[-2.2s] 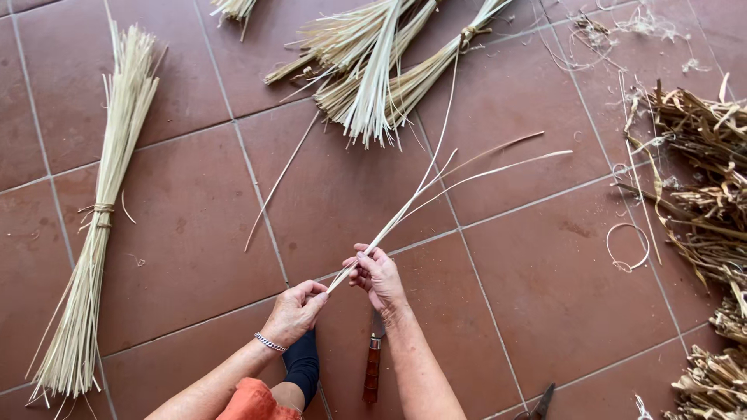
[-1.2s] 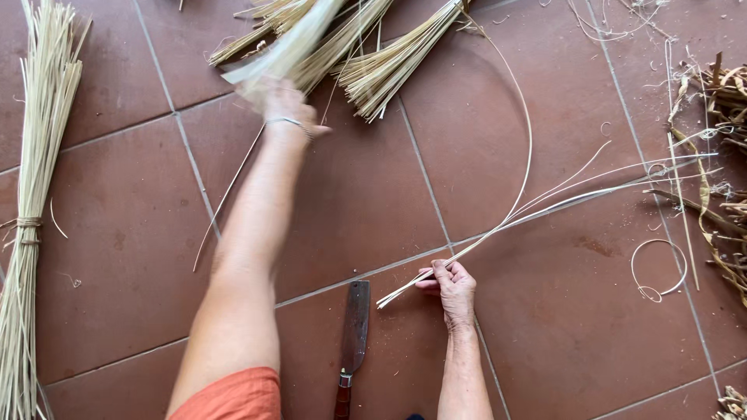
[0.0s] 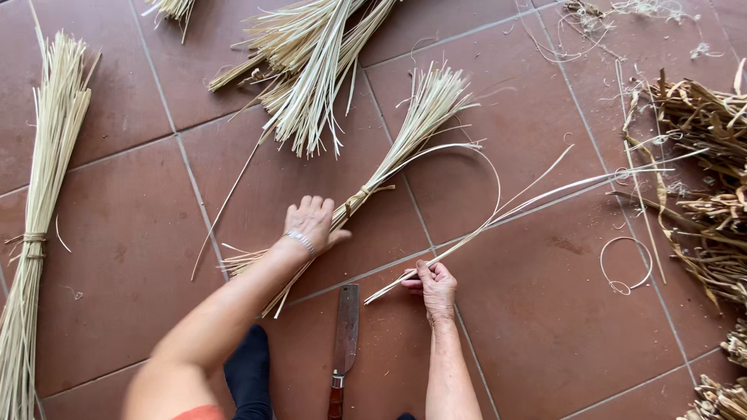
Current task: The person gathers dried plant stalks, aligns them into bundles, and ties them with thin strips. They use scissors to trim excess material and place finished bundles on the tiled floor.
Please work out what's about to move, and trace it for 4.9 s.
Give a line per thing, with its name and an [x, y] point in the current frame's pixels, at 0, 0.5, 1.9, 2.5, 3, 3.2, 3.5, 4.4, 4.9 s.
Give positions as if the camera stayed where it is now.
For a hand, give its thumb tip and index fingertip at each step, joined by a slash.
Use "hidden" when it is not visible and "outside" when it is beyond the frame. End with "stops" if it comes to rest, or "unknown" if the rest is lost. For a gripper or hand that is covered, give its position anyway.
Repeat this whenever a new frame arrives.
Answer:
few loose thin pale strips: [488, 225] [523, 231] [603, 239] [496, 130] [557, 158] [623, 201] [651, 310] hidden hidden
medium tied bundle of straw strips: [365, 191] [244, 175] hidden hidden hidden hidden hidden outside hidden
left hand: [351, 234]/[331, 207] [292, 167]/[273, 147] [379, 312]/[393, 289] [419, 273]/[434, 257] [432, 280]/[439, 277] [433, 292]/[436, 293] [451, 311]/[442, 299] [471, 283]/[463, 266] [453, 367]/[463, 316]
right hand: [420, 257]/[417, 265] [429, 251]/[426, 258] [466, 333]/[458, 313] [392, 321]/[385, 314] [395, 327]/[394, 315] [478, 325]/[474, 304] [505, 362]/[509, 317] [614, 309]/[574, 284] [535, 344]/[499, 311]

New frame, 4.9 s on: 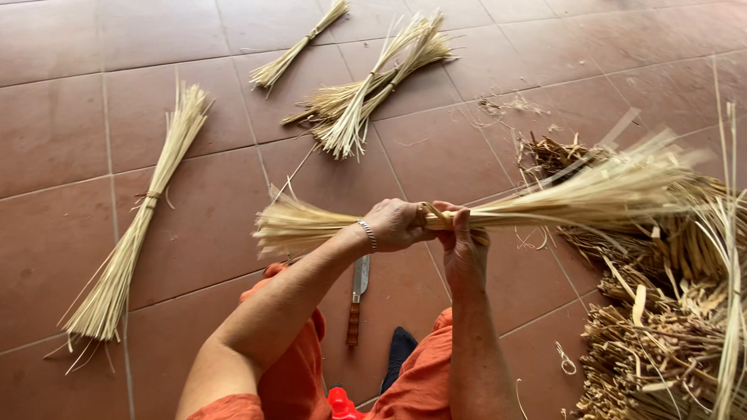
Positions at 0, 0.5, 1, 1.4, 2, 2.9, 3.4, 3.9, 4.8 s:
medium tied bundle of straw strips: [449, 218] [434, 204] [436, 204] [426, 199] [409, 203] [417, 209] [411, 206] [419, 197] [409, 188]
left hand: [433, 231]/[436, 213] [426, 218]/[429, 194] [421, 222]/[438, 186] [423, 214]/[428, 191] [411, 212]/[409, 209] [413, 219]/[411, 210] [399, 216]/[395, 205] [399, 221]/[405, 186] [402, 194]/[403, 185]
right hand: [468, 213]/[452, 209] [439, 214]/[447, 210] [438, 212]/[445, 210] [444, 206]/[452, 199] [411, 223]/[412, 228] [424, 212]/[429, 214] [420, 208]/[424, 206] [424, 201]/[433, 198] [424, 200]/[422, 198]

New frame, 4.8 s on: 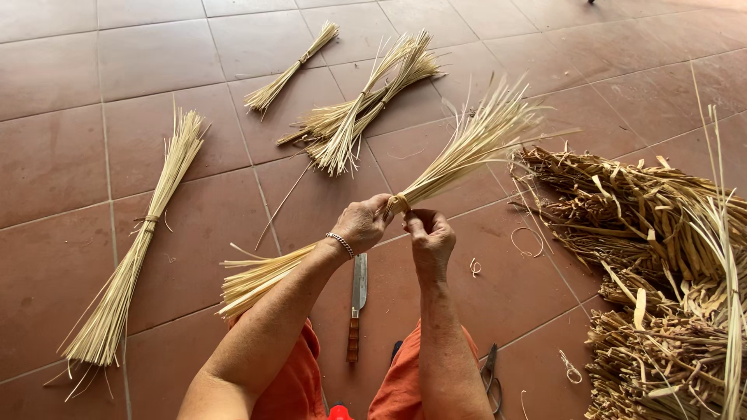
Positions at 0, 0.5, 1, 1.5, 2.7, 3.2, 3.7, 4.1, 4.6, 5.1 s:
medium tied bundle of straw strips: [399, 203] [398, 203] [394, 205] [396, 200] [394, 204] [394, 234] [395, 215] [428, 222] [423, 224] [433, 232]
left hand: [392, 209]/[393, 200] [387, 211]/[391, 201] [390, 212]/[389, 206] [381, 213]/[388, 199] [384, 199]/[387, 205] [392, 234]/[382, 234] [392, 218]/[385, 221] [416, 222]/[413, 218] [413, 216]/[411, 212] [401, 213]/[411, 211]
right hand: [414, 214]/[412, 212] [412, 211]/[412, 206] [398, 219]/[400, 218] [406, 215]/[406, 210] [412, 210]/[409, 210] [395, 225]/[403, 225] [413, 226]/[421, 224] [427, 214]/[415, 197] [424, 215]/[410, 211] [443, 218]/[425, 223]

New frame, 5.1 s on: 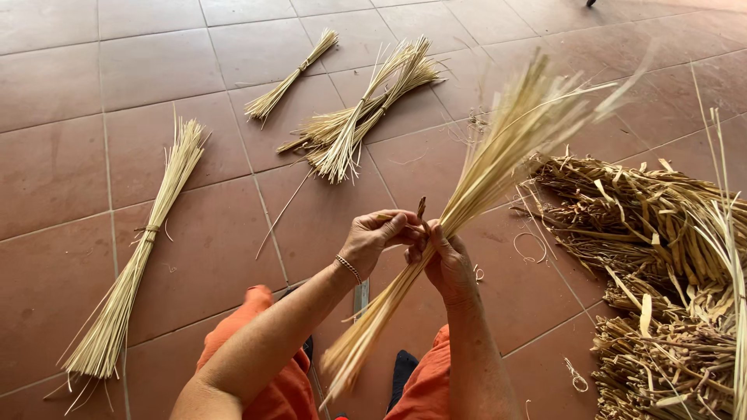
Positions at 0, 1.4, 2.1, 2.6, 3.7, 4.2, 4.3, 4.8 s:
medium tied bundle of straw strips: [434, 239] [408, 233] [424, 228] [412, 241] [412, 260] [408, 263] [407, 260] [402, 235]
left hand: [402, 220]/[412, 218] [399, 222]/[397, 217] [415, 230]/[403, 226] [405, 241]/[393, 240] [404, 243]/[402, 253] [397, 249]/[395, 259] [396, 246]/[395, 255] [397, 226]/[393, 230]
right hand: [444, 226]/[426, 231] [416, 230]/[439, 203] [436, 228]/[421, 228] [430, 235]/[436, 240] [445, 231]/[439, 246] [442, 231]/[435, 245] [440, 230]/[435, 246] [412, 246]/[417, 227]

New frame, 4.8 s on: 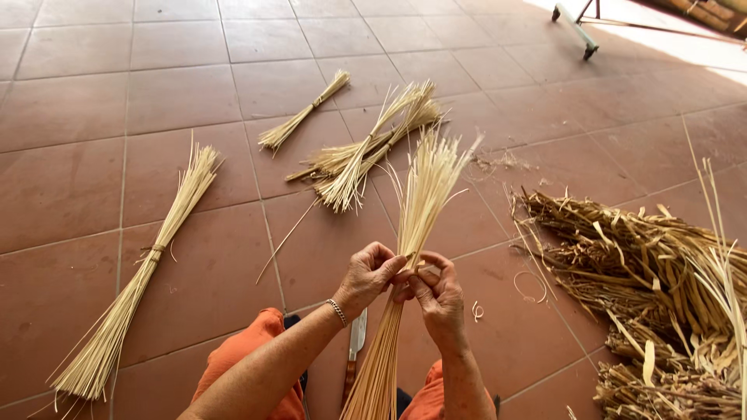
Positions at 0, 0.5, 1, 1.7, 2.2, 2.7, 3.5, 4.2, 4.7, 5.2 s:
medium tied bundle of straw strips: [405, 268] [404, 266] [399, 268] [408, 281] [411, 291] [423, 310] [486, 280] [401, 182] [408, 166] [408, 166]
left hand: [400, 259]/[397, 263] [400, 273]/[405, 262] [400, 282]/[405, 254] [410, 293]/[405, 288] [399, 297]/[396, 301] [407, 318]/[405, 324] outside [346, 271]/[347, 256] [296, 246]/[287, 244] [268, 286]/[264, 281]
right hand: [414, 279]/[420, 260] [404, 278]/[403, 269] [410, 275]/[410, 269] [422, 274]/[414, 288] [413, 286]/[417, 293] [444, 288]/[446, 298] [503, 267]/[507, 286] [423, 345]/[424, 338] [421, 415]/[421, 401] [428, 414]/[431, 404]

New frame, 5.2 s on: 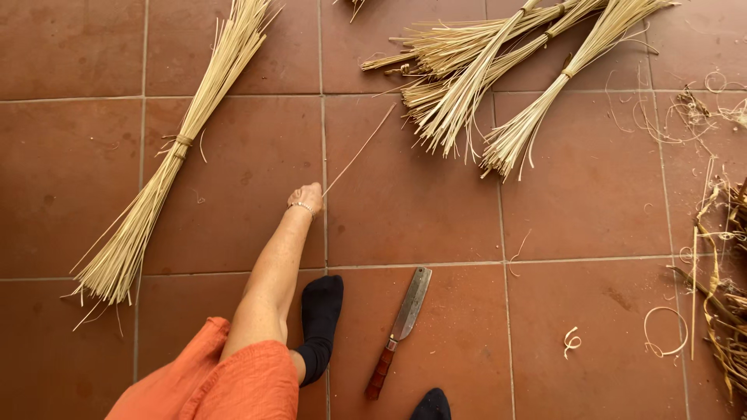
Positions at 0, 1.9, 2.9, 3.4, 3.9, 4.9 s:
long tied bundle of straw strips: [182, 144] [207, 133] [494, 338] outside [544, 401] [525, 338]
single thin straw strip: [357, 152] [249, 281] [249, 281] [249, 281] hidden hidden
left hand: [320, 201]/[318, 192] [202, 248]/[138, 222] [228, 261]/[208, 263] [305, 240]/[309, 210] [429, 324]/[424, 296] [445, 317]/[412, 308]
right hand: [466, 413]/[474, 404] [501, 354]/[506, 350] [601, 346]/[565, 275] outside/[681, 404] [612, 419]/[591, 375] outside

